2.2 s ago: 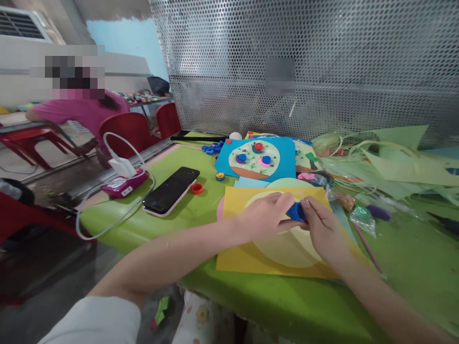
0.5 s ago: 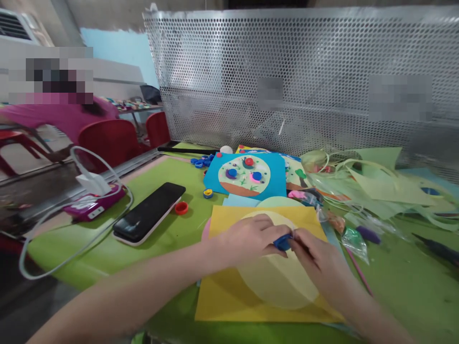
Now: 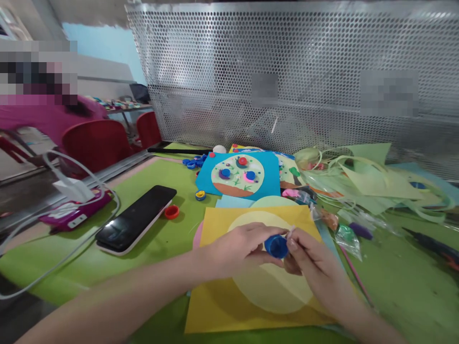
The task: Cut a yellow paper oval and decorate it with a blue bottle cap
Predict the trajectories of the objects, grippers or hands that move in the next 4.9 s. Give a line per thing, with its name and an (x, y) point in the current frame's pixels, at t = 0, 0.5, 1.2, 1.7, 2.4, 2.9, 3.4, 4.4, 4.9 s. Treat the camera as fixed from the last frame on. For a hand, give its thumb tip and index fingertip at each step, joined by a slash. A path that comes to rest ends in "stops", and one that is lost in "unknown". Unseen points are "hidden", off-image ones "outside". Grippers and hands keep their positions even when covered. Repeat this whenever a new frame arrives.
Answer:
blue bottle cap: (276, 247) (274, 248) (283, 261) (288, 258) (295, 263) (288, 253) (292, 251) (290, 269) (288, 268)
left hand: (290, 262)/(300, 239) (289, 258)/(294, 233) (285, 264)/(299, 241) (286, 260)/(300, 239) (291, 265)/(306, 243) (295, 274)/(310, 252) (292, 264)/(307, 242) (301, 276)/(301, 249) (304, 279)/(296, 248)
right hand: (297, 238)/(304, 261) (292, 253)/(301, 272) (300, 251)/(295, 268) (302, 255)/(300, 270) (307, 261)/(300, 272) unknown

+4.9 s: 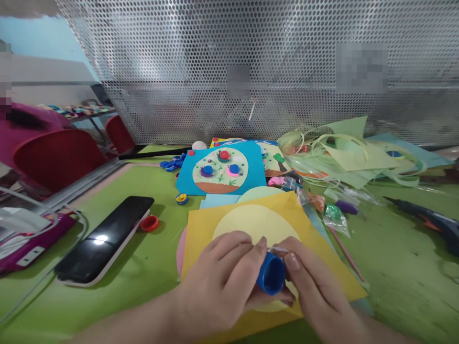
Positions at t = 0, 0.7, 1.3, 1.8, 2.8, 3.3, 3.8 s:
blue bottle cap: (271, 273) (276, 288) (273, 266) (265, 259) (273, 280) (269, 277) (265, 262)
left hand: (289, 284)/(279, 249) (285, 285)/(287, 273) (301, 282)/(285, 248) (283, 265)/(277, 249) (280, 282)/(303, 257) (277, 282)/(297, 264) (269, 263)/(279, 244)
right hand: (293, 255)/(291, 281) (293, 261)/(296, 290) (288, 252)/(305, 275) (286, 249)/(297, 272) (310, 254)/(313, 286) (348, 239)/(333, 252) (319, 239)/(311, 267)

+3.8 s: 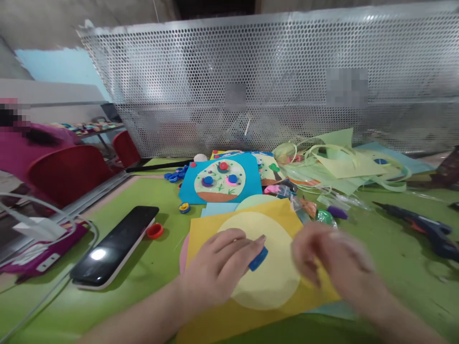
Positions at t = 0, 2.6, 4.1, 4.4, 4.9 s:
blue bottle cap: (258, 258) (246, 241) hidden (238, 241) (237, 246)
left hand: (262, 259)/(270, 243) (254, 248)/(265, 227) (257, 250)/(267, 232) (246, 247)/(263, 233) (254, 261)/(261, 224)
right hand: (302, 236)/(298, 262) (333, 191)/(330, 186) (279, 241)/(263, 230) (314, 208)/(308, 195) (313, 196)/(315, 189)

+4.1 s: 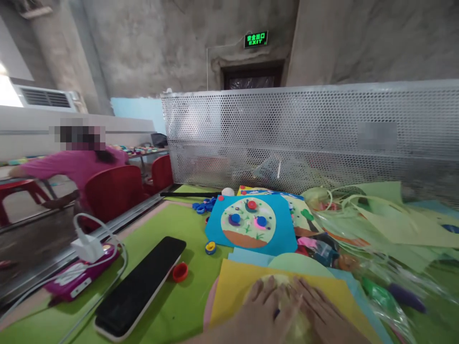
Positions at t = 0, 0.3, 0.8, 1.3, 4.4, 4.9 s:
clear bag of orange-brown clay: (347, 264) (347, 264) (347, 264) (275, 274) (290, 275) (289, 289)
left hand: (295, 325)/(306, 299) (281, 317)/(302, 300) outside/(301, 287) (290, 296)/(288, 265) unknown
right hand: (322, 318)/(304, 297) (370, 280)/(357, 258) (362, 259)/(363, 249) (314, 295)/(296, 261) (311, 325)/(323, 341) (313, 320)/outside

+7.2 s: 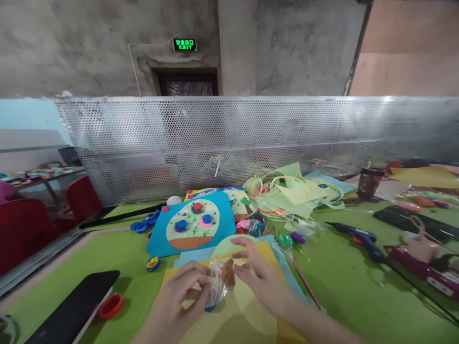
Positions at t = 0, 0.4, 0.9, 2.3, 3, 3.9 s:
clear bag of orange-brown clay: (225, 275) (234, 267) (230, 279) (233, 274) (232, 271) (237, 255)
small lump of orange clay: hidden hidden hidden hidden (208, 280) (158, 246)
left hand: (216, 283)/(219, 296) (212, 271)/(211, 274) (221, 289)/(234, 279) (222, 288)/(228, 274) (216, 282)/(215, 264) (174, 244)/(183, 240)
right hand: (243, 269)/(241, 254) (241, 279)/(238, 263) (233, 288)/(236, 280) (231, 294)/(236, 285) (234, 285)/(240, 277) (241, 265)/(246, 250)

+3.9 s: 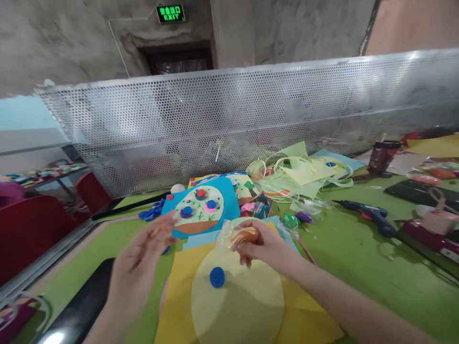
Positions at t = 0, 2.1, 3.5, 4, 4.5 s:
clear bag of orange-brown clay: (242, 237) (236, 254) stops
small lump of orange clay: (161, 233) (247, 225) (282, 254) (273, 229) (285, 225)
left hand: (176, 230)/(186, 226) (136, 228)/(149, 226) (270, 264)/(271, 268) (270, 258)/(265, 266) (254, 233)/(265, 264)
right hand: (245, 247)/(250, 232) (258, 227)/(256, 224) (294, 260)/(289, 218) (306, 243)/(293, 200) (290, 241)/(282, 211)

